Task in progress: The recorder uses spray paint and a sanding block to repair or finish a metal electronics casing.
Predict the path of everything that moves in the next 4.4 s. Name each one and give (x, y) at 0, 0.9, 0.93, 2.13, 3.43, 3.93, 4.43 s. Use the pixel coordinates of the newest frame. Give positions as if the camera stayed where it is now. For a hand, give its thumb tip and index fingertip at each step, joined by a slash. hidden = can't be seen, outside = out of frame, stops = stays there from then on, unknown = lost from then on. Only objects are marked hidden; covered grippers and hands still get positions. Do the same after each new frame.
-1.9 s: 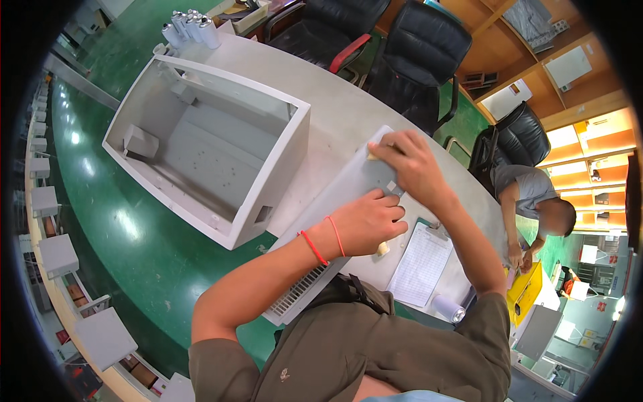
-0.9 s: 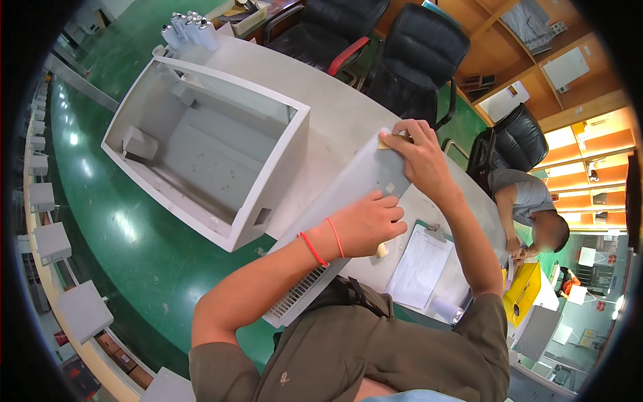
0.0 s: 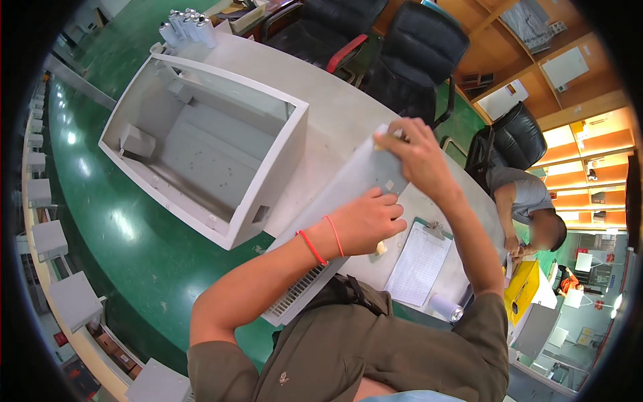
grey metal casing with vent and port cutouts: (332, 205) (332, 207) (332, 207) (334, 207) (333, 224) (333, 214) (344, 220)
folded yellow-backed sandpaper: (380, 144) (372, 160) (375, 152) (383, 144) (466, 174) (428, 223) (407, 234)
left hand: (377, 230)/(388, 231) (377, 229)/(388, 230) (377, 229)/(388, 230) (381, 229)/(388, 230) (387, 197)/(386, 159) (366, 157)/(352, 127) (366, 142)/(360, 111)
right hand: (397, 149)/(381, 134) (392, 165)/(371, 152) (393, 162)/(373, 148) (400, 162)/(380, 142) (459, 173)/(459, 164) (419, 222)/(419, 216) (397, 234)/(398, 228)

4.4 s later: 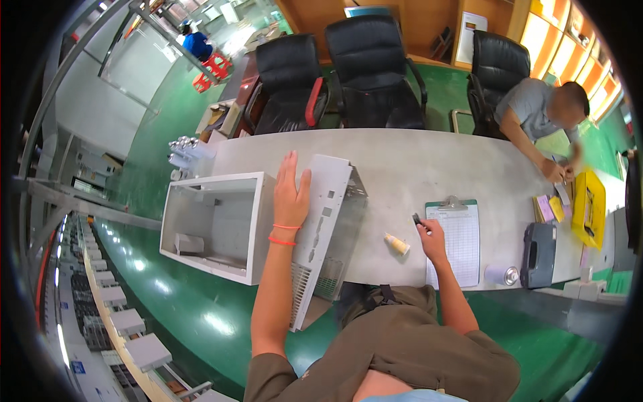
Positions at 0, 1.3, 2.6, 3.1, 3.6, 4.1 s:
grey metal casing with vent and port cutouts: (328, 236) (312, 243) (319, 244) (314, 251) stops
folded yellow-backed sandpaper: (418, 221) (407, 239) stops
spray paint can: (501, 274) (518, 266) outside (174, 399) (154, 385) (153, 375)
left hand: (308, 173)/(296, 154) (302, 305)/(284, 265) (327, 317)/(332, 296) (326, 306)/(332, 298) stops
right hand: (416, 226)/(416, 220) (530, 258)/(545, 253) (371, 398)/(415, 397) outside/(163, 386) outside/(129, 372) (195, 389)/(129, 348)

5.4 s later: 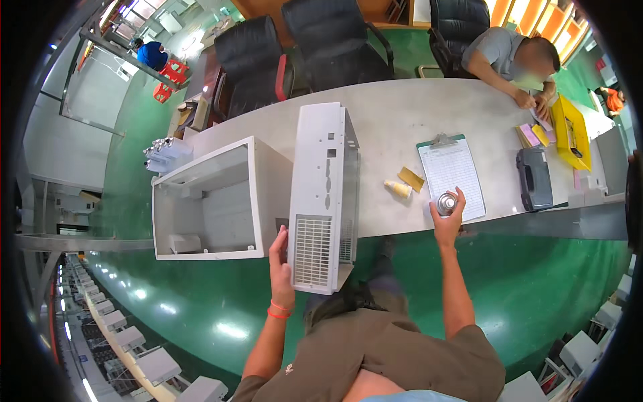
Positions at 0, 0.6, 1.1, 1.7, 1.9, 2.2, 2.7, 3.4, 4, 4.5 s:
grey metal casing with vent and port cutouts: (323, 196) (323, 197) (361, 191) (372, 239) (363, 296) (345, 325) (330, 370) (311, 394) outside outside
spray paint can: (446, 205) (434, 214) (446, 191) stops
left hand: (289, 264)/(284, 228) (285, 256)/(291, 237) (296, 274)/(309, 250) (288, 292)/(296, 285) (300, 297)/(307, 291) (320, 286)/(320, 284) (361, 310)/(362, 303) (344, 394)/(350, 389) outside outside
right hand: (432, 204)/(456, 186) (420, 214)/(449, 199) (374, 195)/(360, 197) (386, 262)/(372, 271) (371, 345)/(357, 346) (341, 367)/(331, 364) (318, 395)/(311, 386) outside outside outside

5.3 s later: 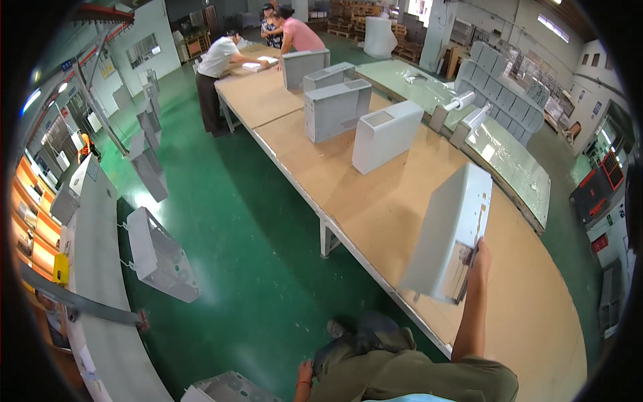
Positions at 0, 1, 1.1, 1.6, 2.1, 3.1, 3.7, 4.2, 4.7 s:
grey metal casing with vent and port cutouts: (452, 233) (422, 185) (424, 184) (425, 188) (408, 172) hidden hidden hidden hidden
left hand: (309, 358)/(310, 361) (272, 312)/(276, 320) (270, 307)/(273, 314) (259, 298)/(263, 307) (224, 255)/(218, 260) (186, 277)/(183, 297) (154, 302)/(159, 305) (114, 335)/(119, 334) (97, 385)/(98, 386)
right hand: (481, 236)/(468, 240) (444, 171)/(437, 174) (447, 172)/(439, 176) (445, 173)/(438, 176) (425, 134)/(428, 141) (172, 248)/(171, 245) (180, 235)/(184, 232) (143, 254)/(146, 255) (130, 274)/(133, 274)

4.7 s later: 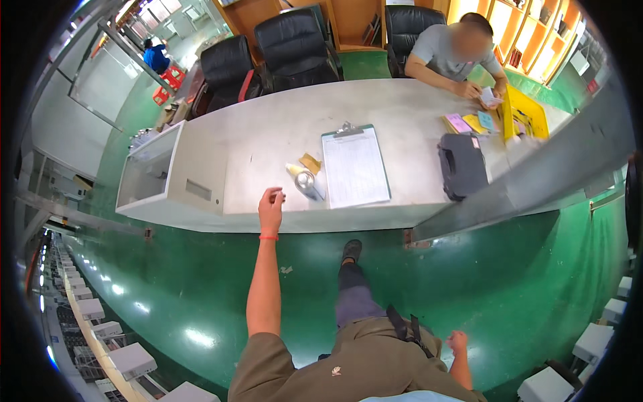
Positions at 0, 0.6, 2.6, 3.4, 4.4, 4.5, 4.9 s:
folded yellow-backed sandpaper: (310, 163) (309, 165) (582, 248) (612, 212) (617, 201) (617, 202) (621, 197)
left hand: (279, 190)/(280, 187) (309, 161)/(309, 160) (578, 253)/(579, 251) (604, 182)/(604, 181) (611, 160)/(611, 160) (615, 171)/(615, 168) (618, 198)/(621, 195)
right hand: (450, 326)/(448, 326) (421, 306)/(419, 307) (579, 252)/(578, 250) (616, 216)/(611, 206) (619, 205)/(616, 199) stops

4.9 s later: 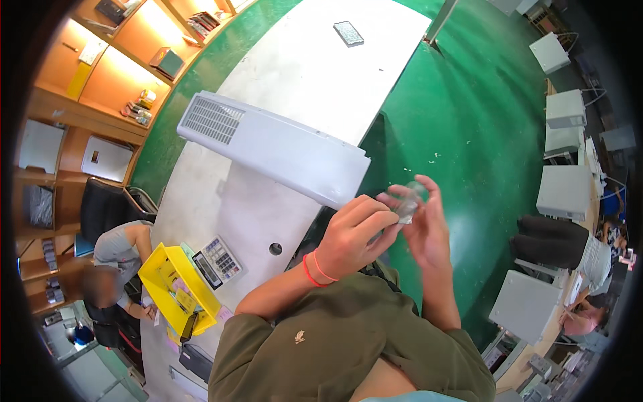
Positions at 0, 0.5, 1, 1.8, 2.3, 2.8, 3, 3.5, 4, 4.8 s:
folded yellow-backed sandpaper: (406, 203) (397, 235) (365, 201) (370, 199) (369, 197) (351, 196) (353, 199) (359, 202) (384, 205) (363, 206)
left hand: (393, 223)/(393, 218) (381, 240)/(375, 224) (278, 89)/(271, 82) (290, 94)/(278, 82) (288, 94)/(278, 84) (286, 94)/(277, 86) (286, 94)/(277, 86) (286, 95)/(278, 86) (285, 95)/(278, 86) (293, 99)/(284, 89)
right hand: (426, 205)/(427, 173) (388, 250)/(394, 234) (356, 217)/(358, 196) (371, 219)/(360, 199) (366, 217)/(354, 201) (360, 215)/(346, 199) (357, 217)/(344, 200) (358, 217)/(349, 202) (379, 221)/(374, 198) (358, 198)/(364, 189)

